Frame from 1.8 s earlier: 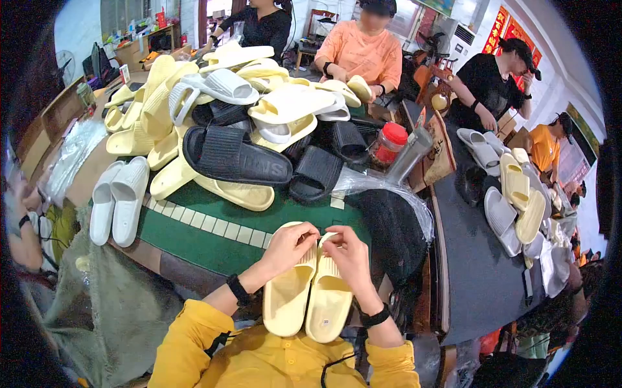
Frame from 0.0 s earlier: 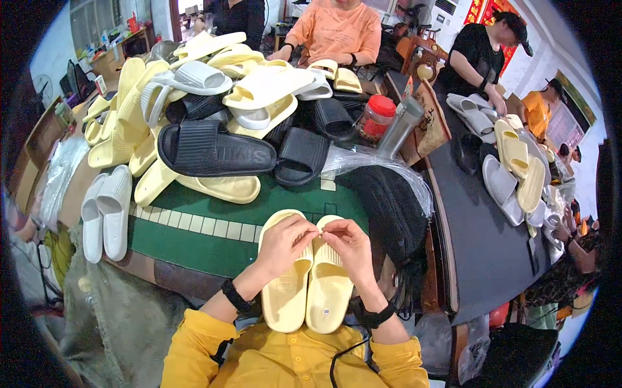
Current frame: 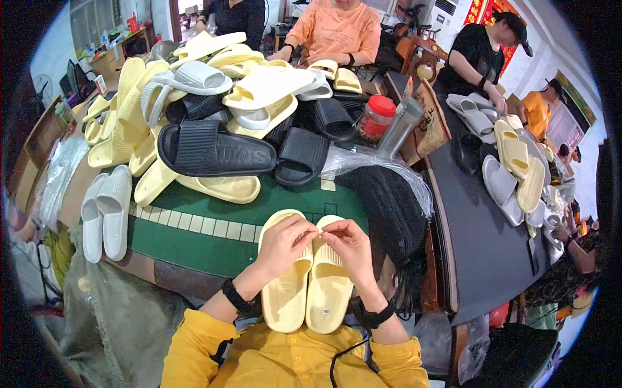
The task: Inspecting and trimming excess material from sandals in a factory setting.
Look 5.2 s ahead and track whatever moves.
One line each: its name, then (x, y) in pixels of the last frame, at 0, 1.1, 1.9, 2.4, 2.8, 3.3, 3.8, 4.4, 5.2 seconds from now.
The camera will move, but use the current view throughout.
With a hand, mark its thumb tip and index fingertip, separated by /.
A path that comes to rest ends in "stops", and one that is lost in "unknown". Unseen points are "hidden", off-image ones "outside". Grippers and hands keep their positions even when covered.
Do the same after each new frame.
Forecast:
pair of pale yellow sandals: (308, 276) (307, 276) (308, 276) (309, 276) (308, 276) (309, 276) (311, 273) (306, 271) (142, 238)
left hand: (315, 235)/(313, 232) (312, 234)/(309, 233) (312, 230)/(309, 228) (313, 233)/(310, 231) (310, 232)/(310, 229) (304, 230)/(306, 223) (299, 303)/(306, 285) (318, 301)/(319, 274) (173, 264)/(155, 239)
right hand: (326, 235)/(327, 230) (321, 237)/(325, 233) (332, 230)/(335, 227) (322, 234)/(323, 231) (337, 225)/(336, 225) (329, 229)/(329, 228) (352, 219)/(350, 220) (356, 224)/(353, 225) (338, 259)/(335, 254)

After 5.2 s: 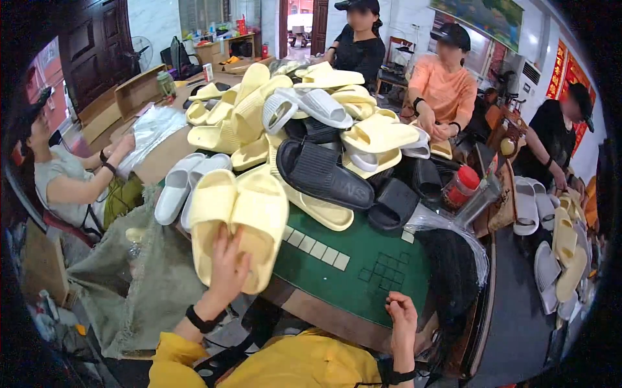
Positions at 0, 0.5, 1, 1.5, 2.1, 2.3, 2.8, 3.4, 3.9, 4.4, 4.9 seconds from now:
pair of pale yellow sandals: (237, 225) (203, 188) (194, 174) (196, 176) (196, 176) (196, 176) (196, 176) (196, 176) (196, 176) hidden hidden
left hand: (248, 257)/(240, 230) (220, 218)/(201, 184) (207, 201)/(195, 169) (231, 236)/(228, 210) (302, 285)/(307, 265) (304, 290)/(309, 270) (296, 285)/(306, 266) (303, 288)/(309, 269) (296, 285)/(309, 266) stops
right hand: (394, 301)/(392, 296) (385, 303)/(383, 299) (387, 303)/(384, 298) (385, 301)/(381, 297) (382, 305)/(380, 300) (394, 309)/(393, 303) (502, 314)/(505, 307) outside outside (388, 387)/(384, 382) (402, 383)/(399, 379)

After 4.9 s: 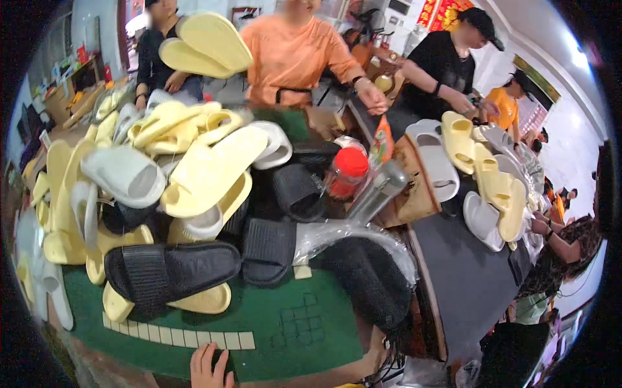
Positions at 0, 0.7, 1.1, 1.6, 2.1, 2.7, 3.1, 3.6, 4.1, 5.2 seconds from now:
left hand: (230, 372)/(226, 352) (231, 377)/(226, 357) outside/(227, 373) (222, 365)/(219, 343) (216, 360)/(215, 340) (230, 372)/(222, 349) (238, 361)/(231, 338) (214, 359)/(208, 338) (212, 359)/(206, 337) (218, 364)/(220, 346)
right hand: (386, 357)/(381, 353) (394, 361)/(389, 357) (397, 345)/(394, 342) outside outside outside outside (386, 360)/(400, 355) (383, 364)/(389, 357) (378, 372)/(391, 357)

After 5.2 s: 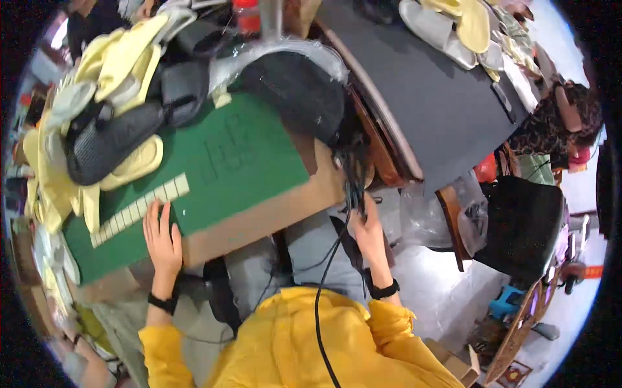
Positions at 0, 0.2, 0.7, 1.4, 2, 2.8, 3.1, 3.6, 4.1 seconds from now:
coiled black cable: (356, 194) (352, 197) (367, 207) stops
left hand: (173, 233)/(168, 209) (172, 224)/(166, 201) (174, 226)/(167, 204) (176, 235)/(171, 210) (174, 246)/(167, 225) (188, 250)/(178, 220) (214, 256)/(205, 232) (261, 251)/(253, 227) (234, 267)/(225, 242)
right hand: (351, 216)/(365, 196) (356, 215)/(367, 195) (371, 252)/(373, 244) (366, 253)/(365, 244) (362, 280)/(360, 272) (387, 334)/(385, 334) (391, 316)/(392, 308) (400, 295)/(400, 288) (423, 356)/(427, 349)

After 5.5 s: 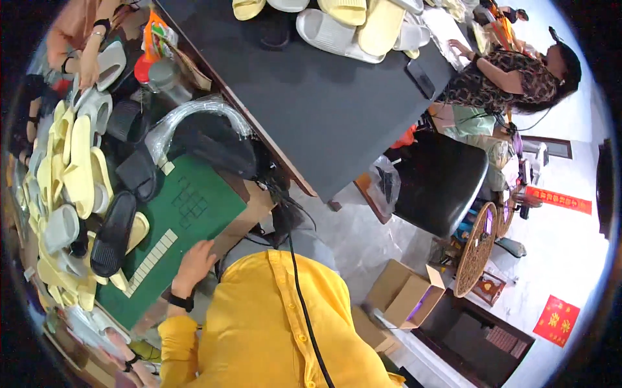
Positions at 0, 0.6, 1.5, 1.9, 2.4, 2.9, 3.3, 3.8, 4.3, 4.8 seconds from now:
pale yellow slide sandal: (338, 4) (338, 4) (338, 4) (338, 4) (338, 4) outside outside (266, 111) (208, 130) (281, 119)
pale yellow slide sandal: (347, 14) (347, 14) (347, 14) (347, 14) (347, 14) (336, 16) (363, 34) (310, 155) (304, 149) (331, 138)
coiled black cable: (299, 209) (472, 249) (383, 111) (387, 110) (393, 119) hidden hidden hidden hidden hidden
thin black cable: hidden hidden (309, 314) (308, 360) (200, 227) (201, 219) stops
left hand: (213, 257)/(211, 242) (231, 262)/(231, 254) (285, 297)/(283, 294) (263, 332)/(263, 326) (210, 253)/(199, 242) (265, 241)/(255, 231) (265, 234)/(257, 223) (275, 139)/(260, 131) (219, 152)/(201, 143) (267, 141)/(242, 116)
right hand: (354, 332)/(348, 333) (507, 340)/(502, 328) (419, 123)/(418, 116) (419, 115)/(408, 89) (405, 108)/(400, 82) (348, 27)/(348, 23) (376, 53)/(370, 42) (331, 160)/(324, 146) (350, 143)/(340, 127) (342, 101)/(344, 80)

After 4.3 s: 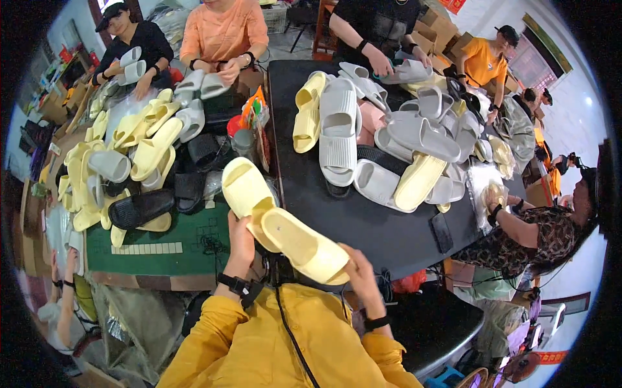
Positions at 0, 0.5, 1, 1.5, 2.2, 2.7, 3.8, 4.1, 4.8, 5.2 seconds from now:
pale yellow slide sandal: (251, 197) (305, 221) (311, 233) stops
pale yellow slide sandal: (305, 247) (333, 253) (331, 256) (330, 255) (328, 254) (332, 248) stops
clear plastic tie: hidden hidden hidden (274, 211) (280, 247) (288, 274) (288, 268) (293, 268) hidden hidden
left hand: (249, 217)/(242, 203) (289, 233)/(281, 205) (292, 253)/(293, 226) (274, 219)/(270, 218) (280, 252)/(277, 252) (281, 279)/(279, 284) (279, 269)/(288, 264) (285, 268)/(291, 265) (317, 261)/(319, 236) (317, 251)/(321, 236)
right hand: (345, 263)/(344, 247) (358, 229)/(367, 213) (341, 258)/(351, 232) (340, 256)/(350, 228) (341, 259)/(348, 229) (306, 279)/(300, 272) (328, 278)/(328, 270) (328, 284)/(329, 280) (320, 259)/(327, 248) (316, 250)/(327, 242)

